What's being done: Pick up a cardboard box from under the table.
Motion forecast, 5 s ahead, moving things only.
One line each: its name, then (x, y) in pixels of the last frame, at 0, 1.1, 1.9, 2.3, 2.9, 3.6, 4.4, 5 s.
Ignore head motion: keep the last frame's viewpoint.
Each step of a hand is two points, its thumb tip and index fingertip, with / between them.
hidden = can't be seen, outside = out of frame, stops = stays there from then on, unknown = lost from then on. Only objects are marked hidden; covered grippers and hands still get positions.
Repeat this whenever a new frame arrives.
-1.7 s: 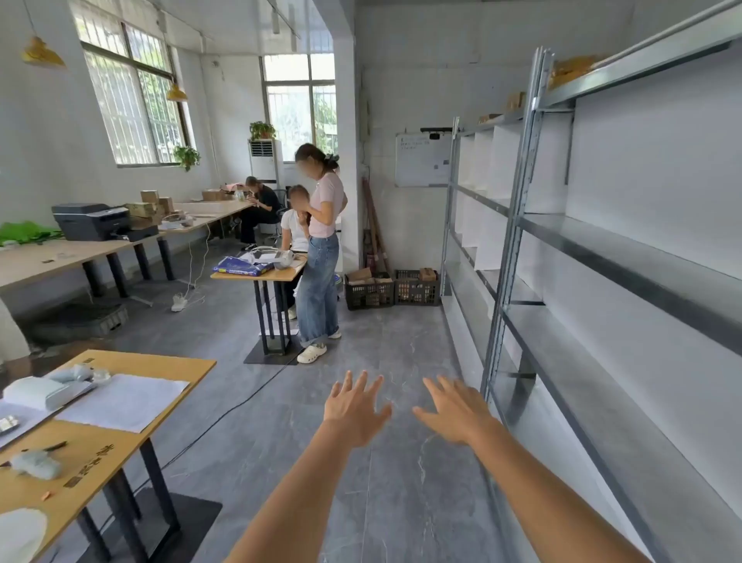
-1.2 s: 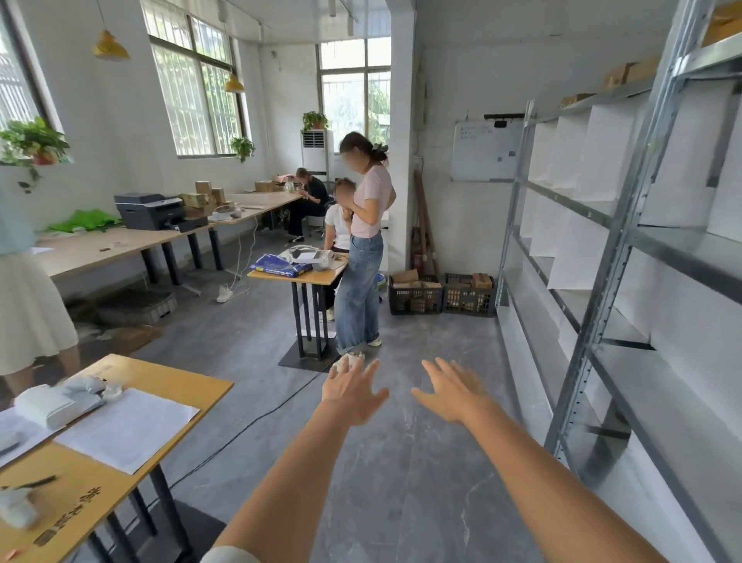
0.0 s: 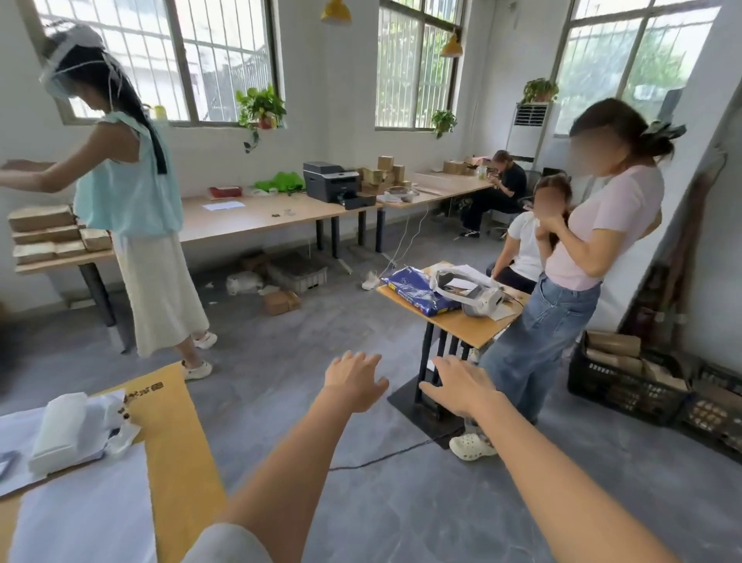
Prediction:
wide cardboard box with pink note: (277, 304) (277, 304) (277, 304) (277, 304) (277, 304) (277, 304) (276, 301) (277, 270)
left hand: (385, 375)/(377, 354) (322, 239)/(315, 239) (301, 209)/(295, 208) (289, 205)/(284, 203) (282, 219)/(275, 220) (277, 272)/(271, 273) (276, 295)/(265, 295) (274, 261)/(265, 266)
right hand: (420, 382)/(433, 360) (339, 239)/(339, 231) (313, 211)/(311, 206) (298, 206)/(296, 201) (289, 220)/(286, 217) (285, 274)/(284, 271) (279, 292)/(281, 288) (285, 258)/(285, 258)

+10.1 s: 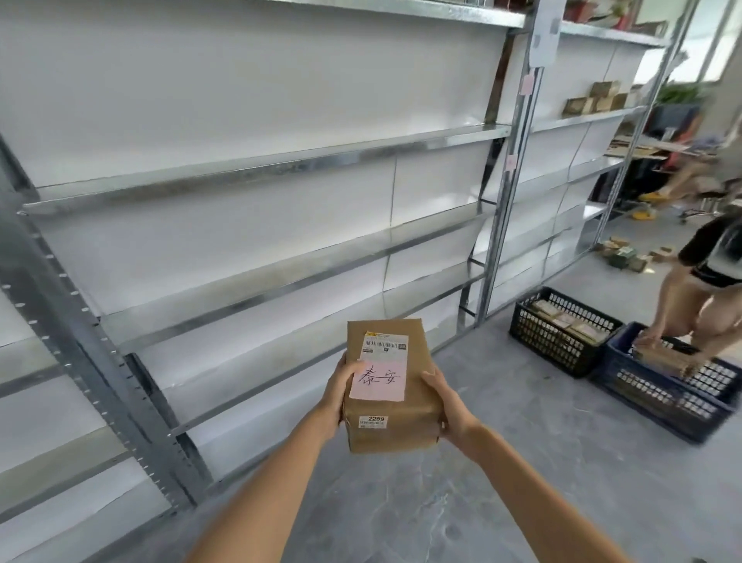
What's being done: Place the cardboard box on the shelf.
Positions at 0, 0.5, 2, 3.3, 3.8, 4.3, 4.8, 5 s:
wide cardboard box with pink note: (391, 385) (457, 296) (508, 201) (475, 197) (470, 200) (475, 195) stops
left hand: (369, 364)/(372, 362) (442, 268)/(445, 274) (502, 181)/(496, 191) (473, 191)/(469, 200) (469, 196)/(460, 199) (474, 192)/(460, 192) (465, 189)/(449, 185) (452, 197)/(434, 194)
right hand: (419, 370)/(413, 365) (481, 282)/(481, 280) (524, 190)/(522, 192) (492, 190)/(486, 190) (486, 189)/(478, 187) (489, 187)/(485, 182) (478, 186)/(467, 178) (461, 193)/(448, 185)

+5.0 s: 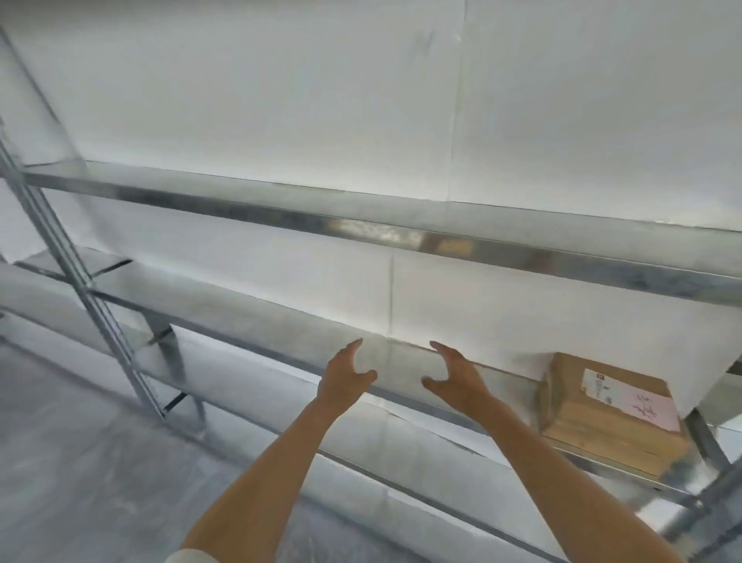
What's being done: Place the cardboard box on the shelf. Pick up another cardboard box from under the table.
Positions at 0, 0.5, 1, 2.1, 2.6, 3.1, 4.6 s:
left hand: (375, 373)/(360, 340) (88, 406)/(66, 381) outside unknown
right hand: (422, 380)/(430, 343) (124, 389)/(135, 348) outside outside unknown

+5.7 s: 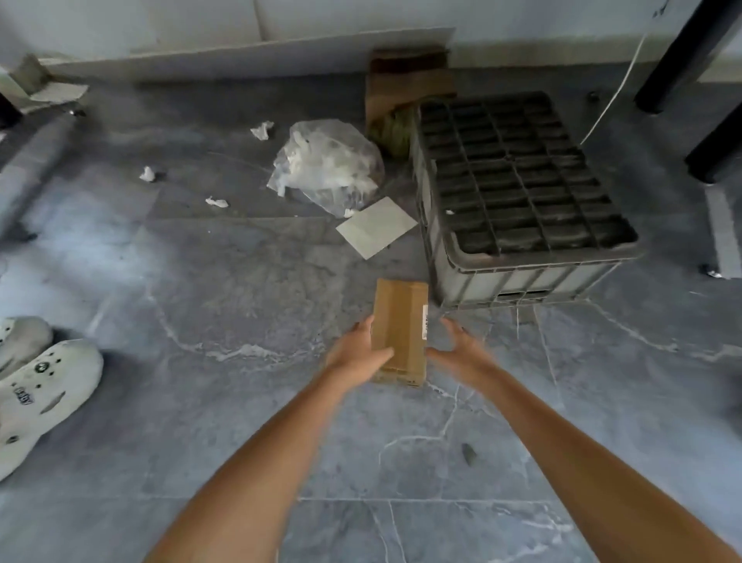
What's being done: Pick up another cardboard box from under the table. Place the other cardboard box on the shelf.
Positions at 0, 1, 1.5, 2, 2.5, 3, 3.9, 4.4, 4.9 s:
narrow cardboard box with pink note: (400, 331) (438, 301) hidden hidden hidden hidden hidden hidden hidden
left hand: (394, 347)/(371, 311) (441, 291)/(393, 275) unknown
right hand: (423, 350)/(440, 314) (487, 258)/(500, 251) unknown

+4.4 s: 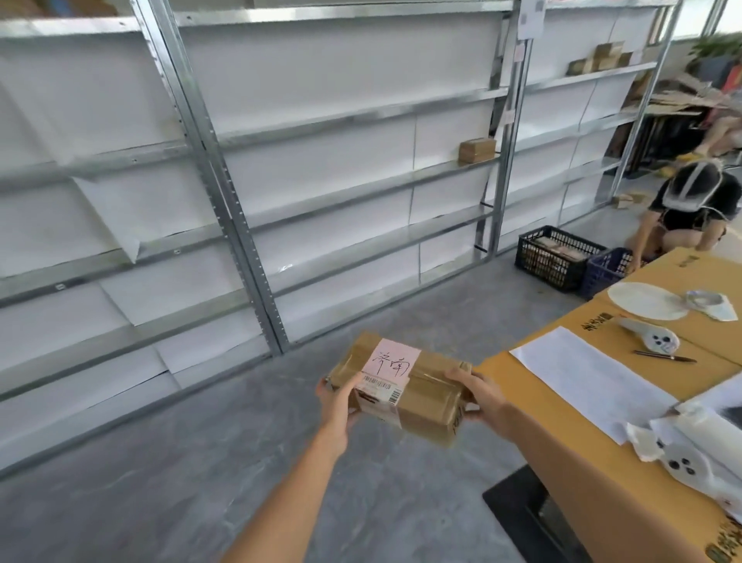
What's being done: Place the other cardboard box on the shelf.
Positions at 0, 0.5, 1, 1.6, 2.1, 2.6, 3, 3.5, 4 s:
narrow cardboard box with pink note: (400, 387) (385, 270) (398, 221) (429, 182) (463, 161) (494, 137) (507, 111) (505, 83) (493, 72)
left hand: (363, 378)/(342, 375) (352, 265)/(346, 265) (381, 217)/(372, 213) (416, 178)/(409, 172) (452, 157)/(447, 153) (484, 133)/(474, 131) (496, 107)/(486, 104) (496, 80)/(487, 77) (490, 76)/(480, 71)
right hand: (444, 374)/(444, 377) (414, 249)/(428, 247) (409, 220)/(427, 204) (436, 182)/(452, 171) (470, 164)/(486, 152) (500, 138)/(512, 130) (516, 111)/(525, 104) (514, 83)/(516, 79) (503, 70)/(503, 66)

